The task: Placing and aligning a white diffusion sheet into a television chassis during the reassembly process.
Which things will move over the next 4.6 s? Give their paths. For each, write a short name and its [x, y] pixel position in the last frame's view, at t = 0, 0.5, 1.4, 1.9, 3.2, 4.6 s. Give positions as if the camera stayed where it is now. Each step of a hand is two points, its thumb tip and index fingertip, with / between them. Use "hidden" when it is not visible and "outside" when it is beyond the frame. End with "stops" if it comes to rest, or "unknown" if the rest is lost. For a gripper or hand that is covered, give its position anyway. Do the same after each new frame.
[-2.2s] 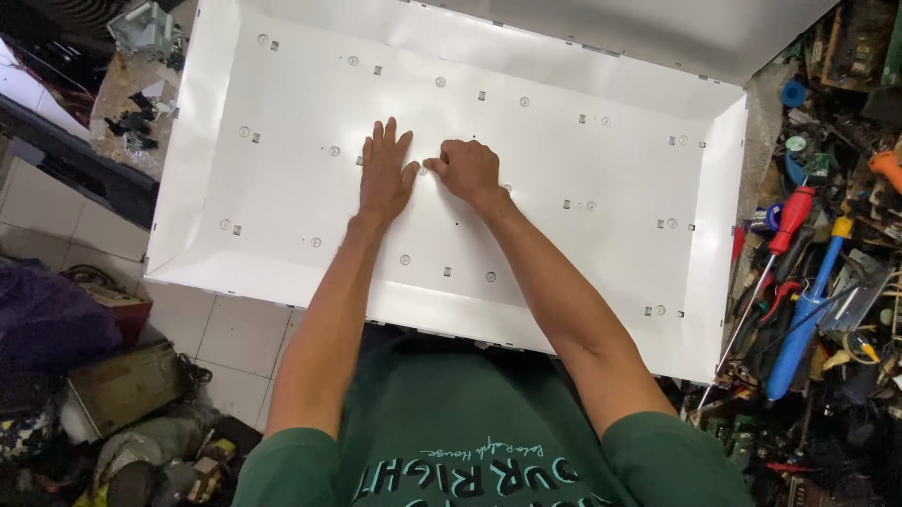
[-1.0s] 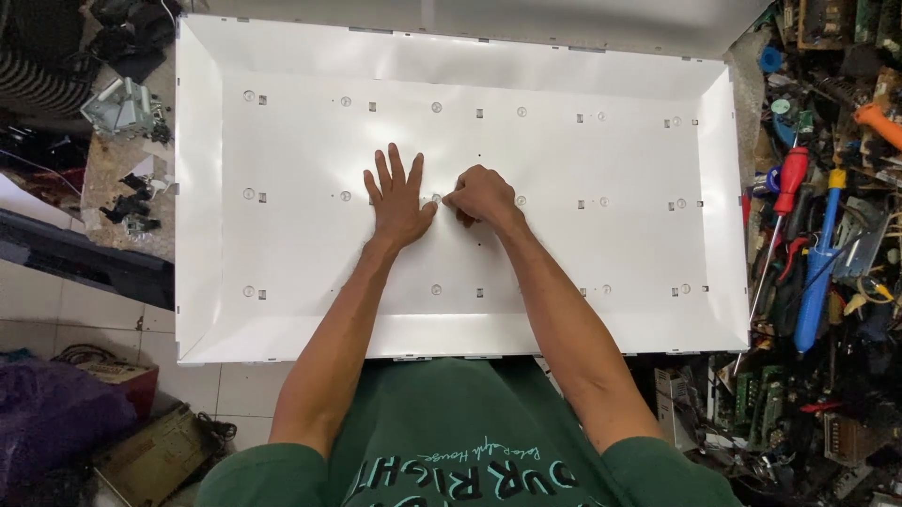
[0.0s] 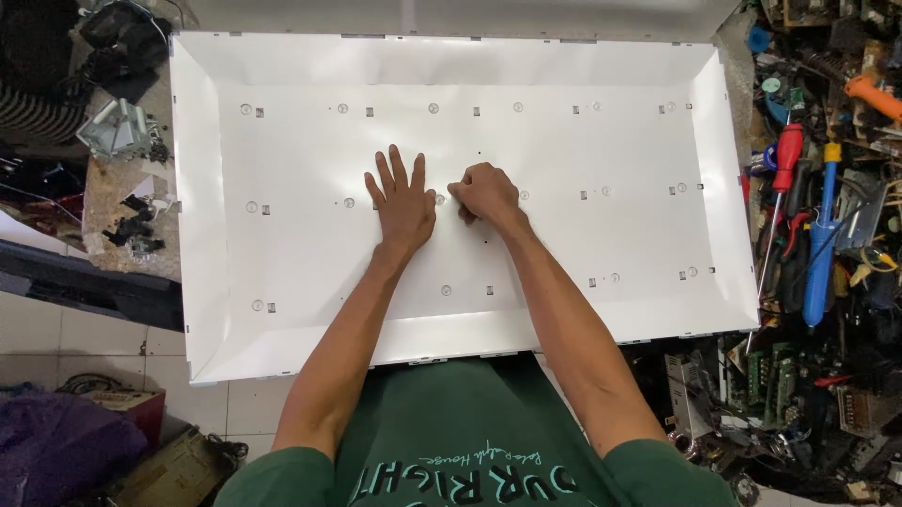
white reflector sheet with holes: [462, 197] [465, 200] [466, 195] [464, 200] [460, 201] [484, 194]
left hand: [430, 193]/[420, 157] [423, 131]/[427, 108] [423, 131]/[426, 111] [444, 128]/[444, 102] [513, 129]/[515, 109] [594, 132]/[599, 102]
right hand: [459, 193]/[458, 201] [450, 102]/[463, 118] [444, 99]/[460, 108] [514, 102]/[542, 105] [592, 103]/[615, 114] [621, 107]/[640, 113]

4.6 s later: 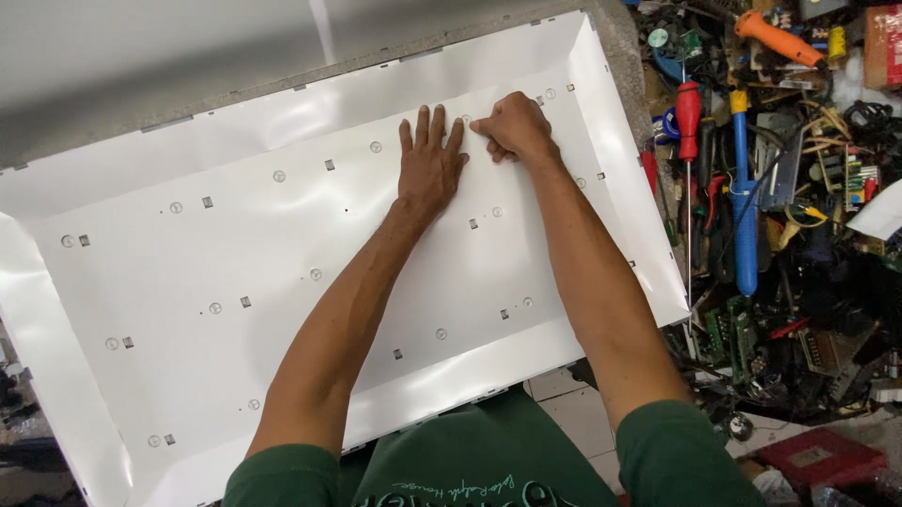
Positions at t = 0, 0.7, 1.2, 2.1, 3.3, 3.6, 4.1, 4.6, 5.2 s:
left hand: [463, 154]/[459, 120] [467, 164]/[467, 131] [467, 166]/[467, 131] [407, 202]/[401, 168] [295, 223]/[273, 188] [292, 227]/[272, 195] [183, 234]/[181, 210] [170, 208]/[181, 210] [176, 201]/[172, 199]
right hand: [475, 128]/[493, 134] [557, 94]/[568, 111] [547, 94]/[551, 92] [555, 91]/[555, 94] [288, 182]/[299, 190] [284, 182]/[293, 187] [182, 194]/[199, 195] [180, 194]/[198, 197] [174, 210]/[183, 214]

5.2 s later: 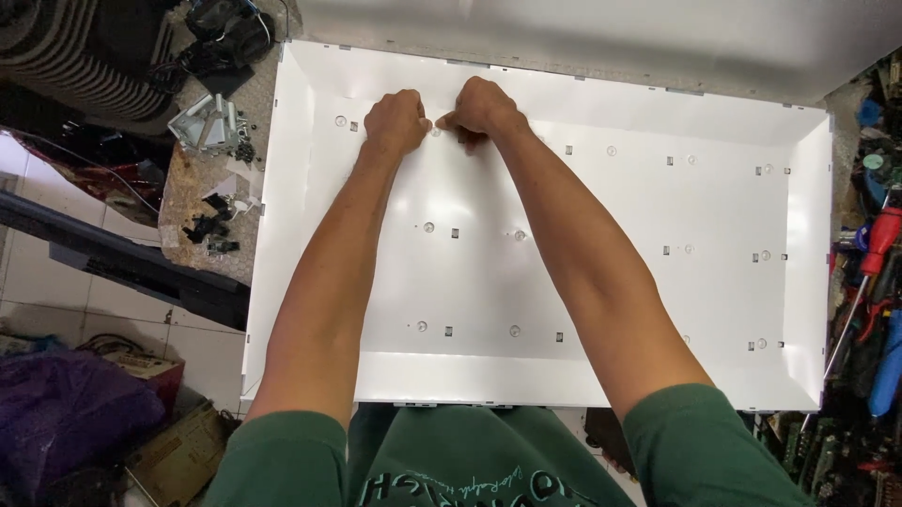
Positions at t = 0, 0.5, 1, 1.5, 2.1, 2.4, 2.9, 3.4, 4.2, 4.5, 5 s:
left hand: [422, 123]/[418, 120] [415, 136]/[421, 128] [391, 124]/[398, 125] [326, 114]/[325, 114] [338, 110]/[329, 110] [325, 116]/[332, 109] [310, 115]/[324, 113] [311, 125]/[325, 113] [312, 117]/[327, 114] [312, 121]/[328, 114] [313, 125]/[326, 113]
right hand: [446, 129]/[461, 135] [454, 143]/[458, 150] [458, 131]/[475, 132] [359, 110]/[387, 116] [352, 125]/[362, 124] [356, 124]/[360, 123] [355, 128]/[361, 127] [353, 127]/[360, 128] [349, 122]/[360, 124] [353, 127]/[362, 124] [355, 125]/[361, 120]

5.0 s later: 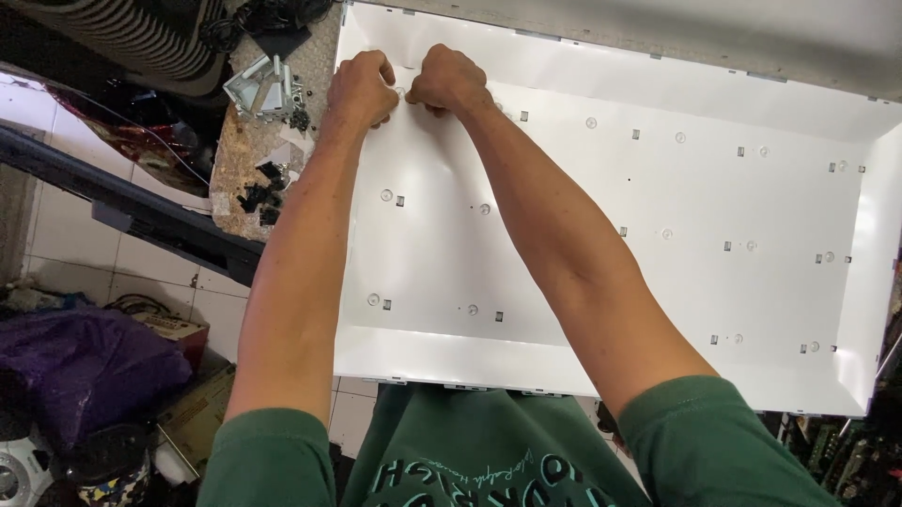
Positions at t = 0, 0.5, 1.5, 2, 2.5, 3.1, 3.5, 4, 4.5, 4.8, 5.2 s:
left hand: [376, 98]/[390, 86] [396, 92]/[390, 84] [396, 90]/[392, 83] [399, 88]/[390, 81] [382, 85]/[386, 77] [389, 124]/[404, 99] [388, 126]/[405, 98] [379, 121]/[395, 107] [378, 128]/[400, 102] stops
right hand: [419, 101]/[427, 96] [420, 93]/[430, 92] [433, 93]/[437, 96] [437, 99]/[427, 92] [442, 107]/[419, 91] [442, 110]/[418, 94] [439, 110]/[419, 94] [436, 103]/[410, 86] [433, 87]/[412, 96] [414, 97]/[422, 87] [421, 96]/[427, 84]

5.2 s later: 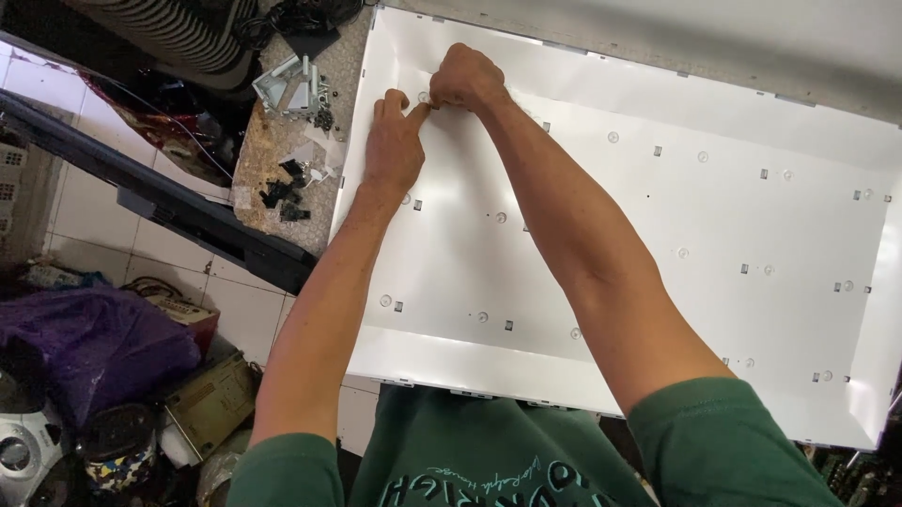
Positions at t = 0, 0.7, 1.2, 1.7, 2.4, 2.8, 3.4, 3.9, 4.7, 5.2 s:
left hand: [399, 132]/[428, 109] [402, 129]/[420, 100] [394, 192]/[395, 166] [390, 198]/[398, 166] [403, 202]/[396, 165] [407, 205]/[390, 170] [390, 234]/[397, 210] [390, 229]/[392, 208] [417, 196]/[412, 173] [422, 133]/[431, 106]
right hand: [445, 105]/[451, 93] [437, 92]/[447, 91] [409, 190]/[424, 182] [418, 209]/[428, 208] [426, 208]/[438, 213] [427, 205]/[434, 206] [428, 216]/[414, 208] [428, 210]/[421, 206] [426, 197]/[428, 197] [525, 244]/[528, 249]

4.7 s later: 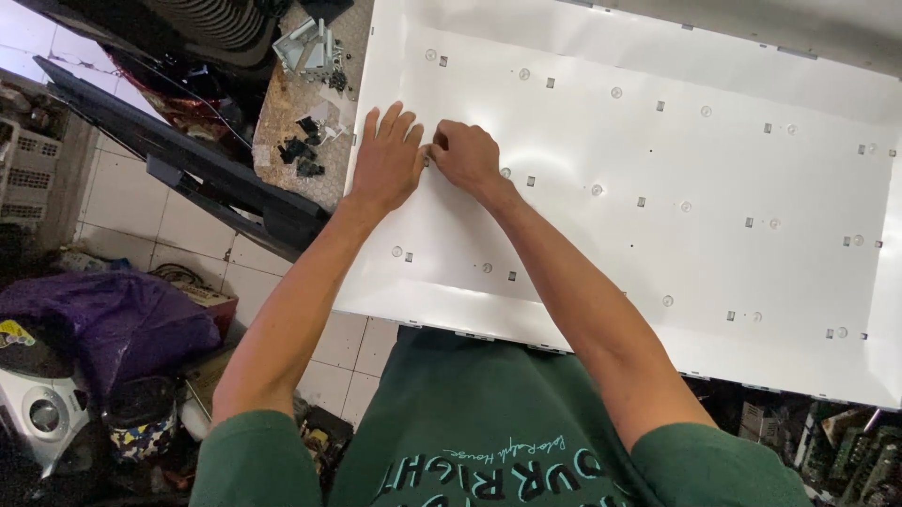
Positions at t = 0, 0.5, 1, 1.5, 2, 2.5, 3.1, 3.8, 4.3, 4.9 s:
left hand: [426, 149]/[421, 128] [431, 89]/[439, 62] [442, 93]/[437, 66] [495, 168]/[497, 137] [495, 164]/[495, 130] [492, 168]/[491, 125] [492, 175]/[488, 123] [489, 178]/[486, 122] [493, 179]/[486, 122] [491, 168]/[488, 120]
right hand: [434, 147]/[436, 149] [529, 189]/[532, 195] [567, 191]/[572, 199] [524, 171]/[535, 181] [519, 165]/[534, 179] [506, 164]/[527, 157] [523, 181]/[537, 191] [529, 193]/[530, 207] [516, 194]/[520, 203] [526, 181]/[532, 194]

